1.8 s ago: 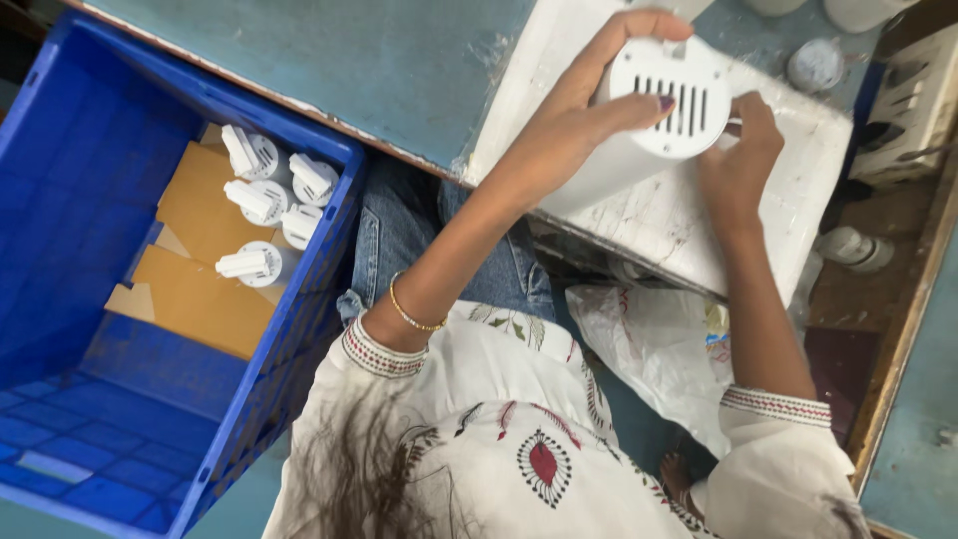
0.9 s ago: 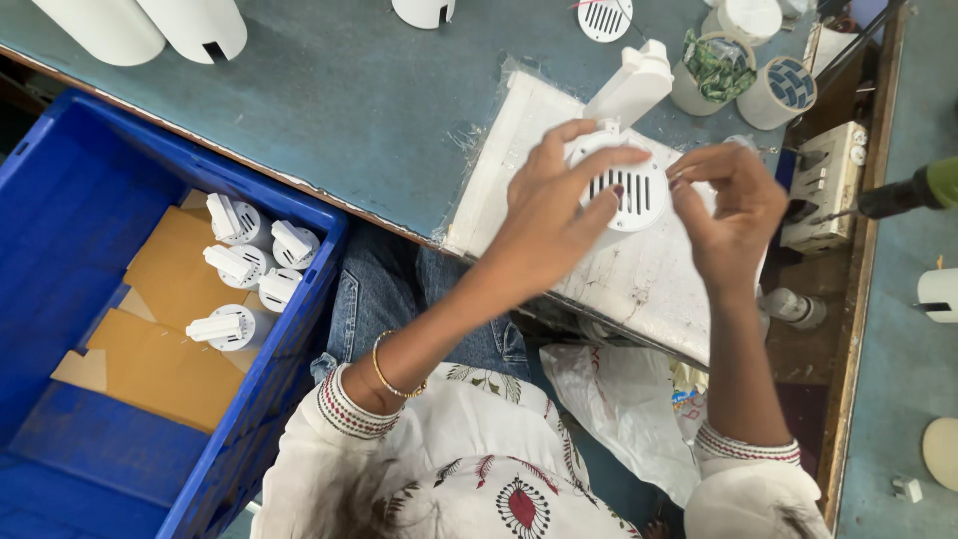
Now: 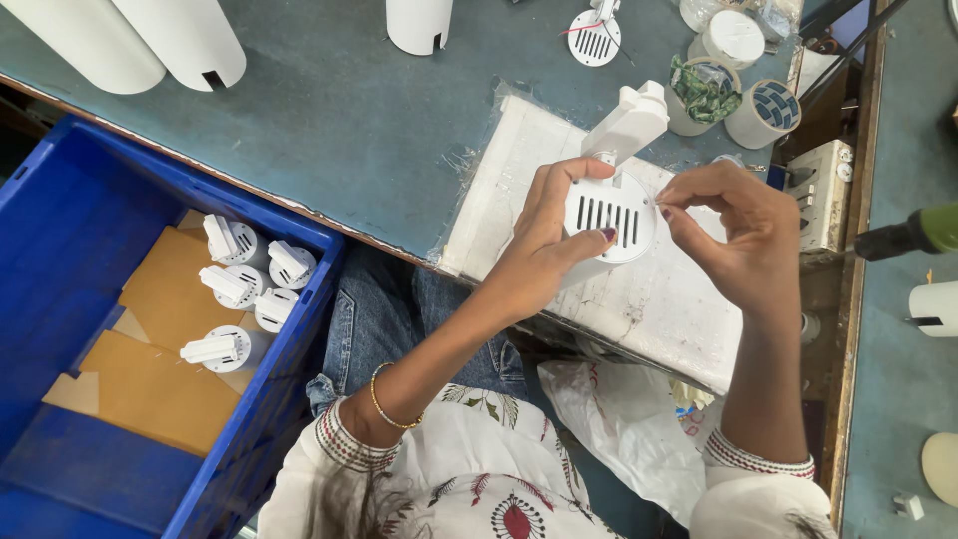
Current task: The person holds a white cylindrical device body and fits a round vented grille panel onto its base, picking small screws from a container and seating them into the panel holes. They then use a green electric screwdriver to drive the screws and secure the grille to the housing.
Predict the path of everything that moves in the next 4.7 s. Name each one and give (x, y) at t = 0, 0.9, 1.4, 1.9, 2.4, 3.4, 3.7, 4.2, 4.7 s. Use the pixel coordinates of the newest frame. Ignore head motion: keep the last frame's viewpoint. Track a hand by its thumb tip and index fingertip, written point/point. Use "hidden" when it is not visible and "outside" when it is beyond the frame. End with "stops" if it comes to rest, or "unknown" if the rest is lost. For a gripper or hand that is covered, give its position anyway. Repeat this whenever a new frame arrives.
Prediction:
round white vented grille with mounting arm: (611, 219) (610, 212) (606, 205) (604, 202) (608, 198) (610, 200) (611, 200) (610, 202) (605, 209)
small metal screw: (654, 202) (655, 207) (640, 218) (625, 228) (610, 239) (614, 236) (613, 236) hidden hidden
left hand: (607, 240)/(607, 172) (610, 234)/(606, 169) (603, 229)/(590, 154) (600, 225)/(586, 150) (602, 225)/(591, 149) (604, 227)/(589, 156) (608, 224)/(593, 151) (605, 219)/(589, 151) (601, 226)/(584, 155)
right hand: (667, 216)/(672, 196) (665, 220)/(661, 201) (614, 211)/(622, 199) (677, 162)/(678, 151) (617, 247)/(623, 228) (616, 260)/(618, 251) (616, 263)/(615, 249) (689, 230)/(682, 210) (687, 224)/(687, 210)

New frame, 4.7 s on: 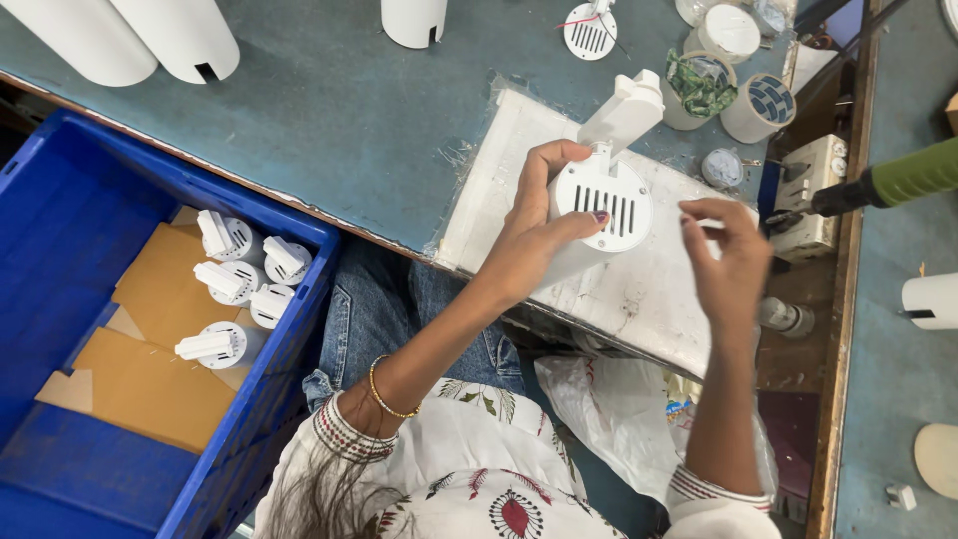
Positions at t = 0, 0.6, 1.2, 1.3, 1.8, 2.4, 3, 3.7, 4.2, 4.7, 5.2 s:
white cylindrical housing: (578, 252) (580, 247) (580, 247) (580, 247) (580, 246) (571, 247) (561, 242) (558, 247) (558, 252) (557, 248) (573, 226)
round white vented grille with mounting arm: (602, 205) (597, 196) (599, 191) (598, 190) (610, 201) (597, 200) (586, 196) (576, 188) (575, 191) (588, 195) (598, 177)
small metal screw: hidden (604, 244) (607, 247) (607, 246) (656, 169) hidden hidden hidden hidden hidden hidden
left hand: (598, 222)/(580, 151) (596, 213)/(584, 154) (597, 214)/(588, 150) (598, 211)/(587, 148) (601, 208)/(588, 149) (591, 206)/(579, 147) (572, 208)/(566, 149) (576, 206)/(567, 147) (578, 212)/(569, 152) (579, 198)/(569, 143) (600, 259)/(553, 129)
right hand: (684, 220)/(684, 206) (616, 263)/(610, 236) (628, 257)/(616, 240) (631, 255)/(619, 238) (667, 177)/(658, 154) (649, 200)/(661, 183) (628, 187)/(632, 174) (603, 250)/(589, 229) (607, 254)/(594, 236) (612, 183)/(618, 155) (611, 69)/(591, 77)

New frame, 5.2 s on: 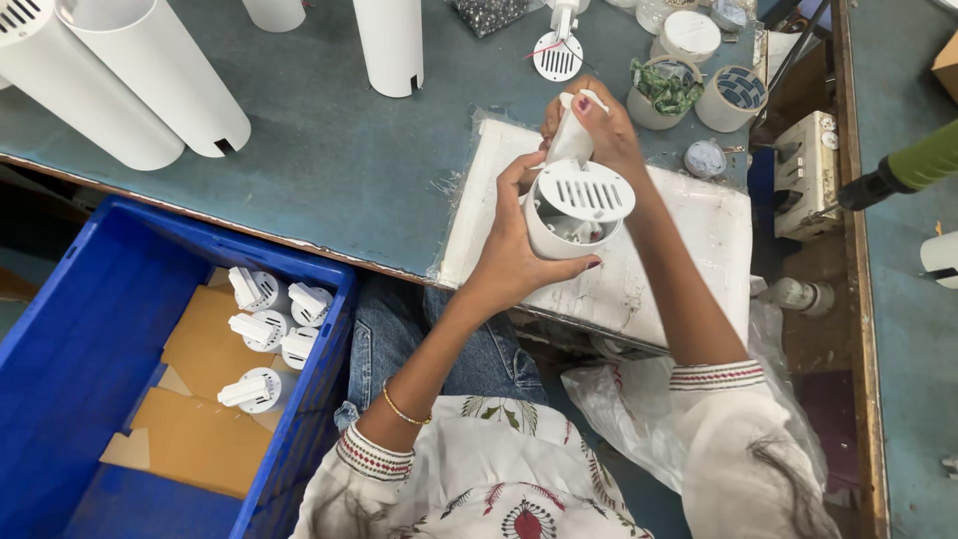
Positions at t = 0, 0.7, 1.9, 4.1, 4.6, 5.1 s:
white cylindrical housing: (566, 237) (560, 230) (533, 266) (528, 267) (533, 264) (541, 248)
round white vented grille with mounting arm: (585, 190) (592, 187) (545, 218) (534, 228) (545, 227) (560, 240)
left hand: (595, 264)/(536, 154) (584, 264)/(542, 150) (535, 237)/(527, 165) (523, 247)/(501, 172) (532, 244)/(510, 172) (549, 258)/(527, 191)
right hand: (581, 96)/(565, 105) (613, 73)/(586, 89) (628, 122)/(605, 114) unknown

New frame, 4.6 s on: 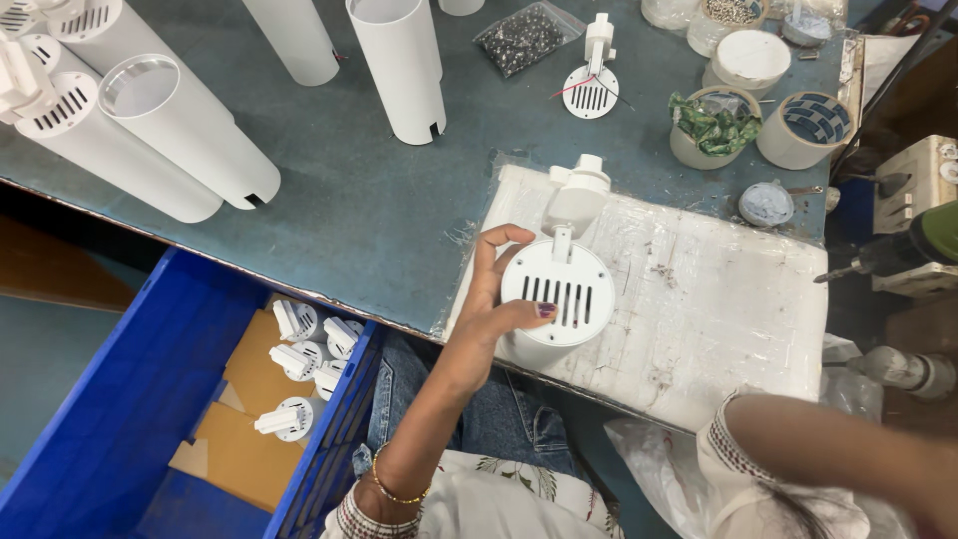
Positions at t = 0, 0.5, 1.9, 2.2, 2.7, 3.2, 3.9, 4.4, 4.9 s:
white cylindrical housing: (543, 332) (550, 318) (568, 311) (564, 331) (587, 350) (572, 337) (568, 342) stops
round white vented grille with mounting arm: (557, 293) (570, 311) (617, 311) (625, 342) (684, 405) (658, 364) (641, 374) stops
large round container of screws: (669, 9) (669, 9) (580, 1) (516, 207) (498, 217) stops
small round container of screws: (726, 21) (726, 21) (650, 34) (578, 205) (548, 216) stops
left hand: (541, 313)/(524, 234) (557, 331)/(540, 254) (612, 332)/(585, 256) (623, 370)/(588, 283) (681, 442)/(653, 352) (655, 399)/(620, 309) (641, 417)/(603, 324) (636, 424)/(602, 337) (638, 423)/(602, 334)

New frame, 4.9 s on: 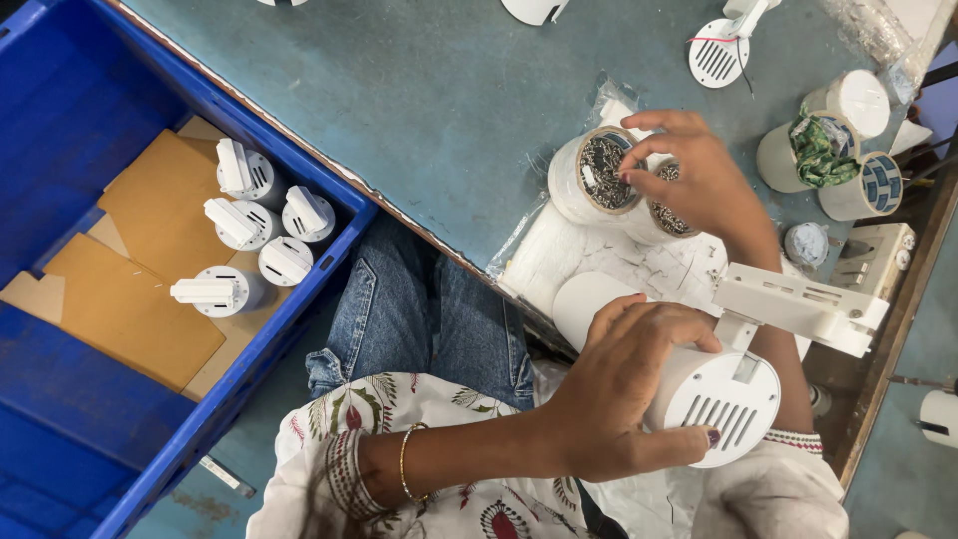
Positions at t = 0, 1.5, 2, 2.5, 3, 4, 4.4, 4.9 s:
white cylindrical housing: (641, 344) (632, 326) (643, 303) (641, 299) (639, 295) (637, 292) (633, 306) (635, 313)
round white vented grille with mounting arm: (721, 410) (707, 365) (703, 310) (702, 307) (699, 306) (707, 298) (726, 316) (731, 337)
small metal screw: hidden hidden (748, 354) (777, 301) (744, 290) (757, 287) (771, 303) (778, 323)
left hand: (703, 447)/(692, 353) (696, 392)/(685, 291) (698, 330)/(683, 245) (698, 326)/(681, 241) (697, 325)/(675, 237) (701, 321)/(699, 240) (733, 381)/(727, 323) (740, 400)/(729, 350)
right hand: (628, 181)/(624, 169) (728, 200)/(742, 179) (762, 362)/(783, 348) (777, 318)/(794, 303) (752, 313)/(755, 281) unknown

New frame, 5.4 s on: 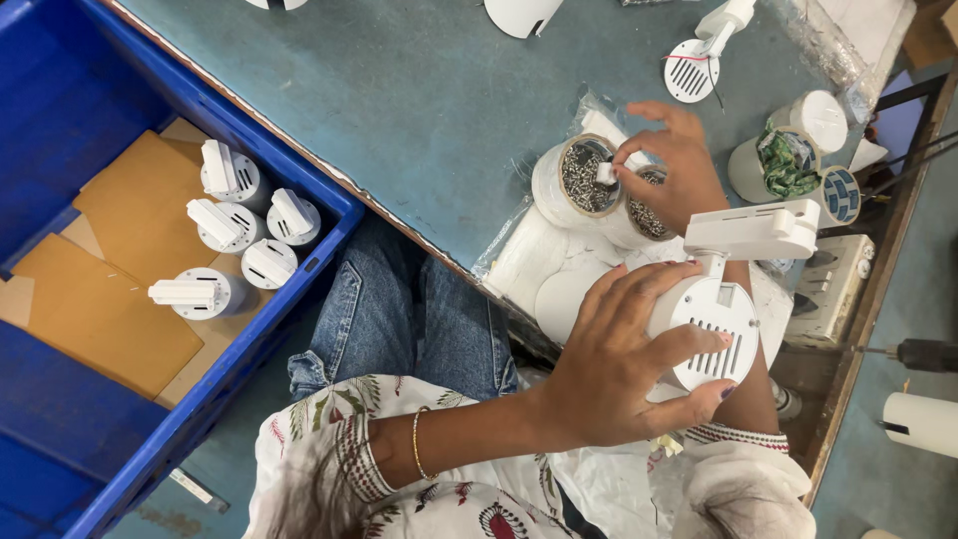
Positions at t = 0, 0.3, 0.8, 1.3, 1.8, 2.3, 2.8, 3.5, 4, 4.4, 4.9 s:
right hand: (615, 178)/(617, 165) (614, 182)/(608, 163) (601, 170)/(588, 152) (601, 193)/(589, 180) (579, 200)/(580, 181) (616, 170)/(614, 155) (629, 159)/(616, 145) (582, 194)/(583, 177) (631, 178)/(615, 187) (609, 194)/(587, 205) (687, 161)/(657, 157)

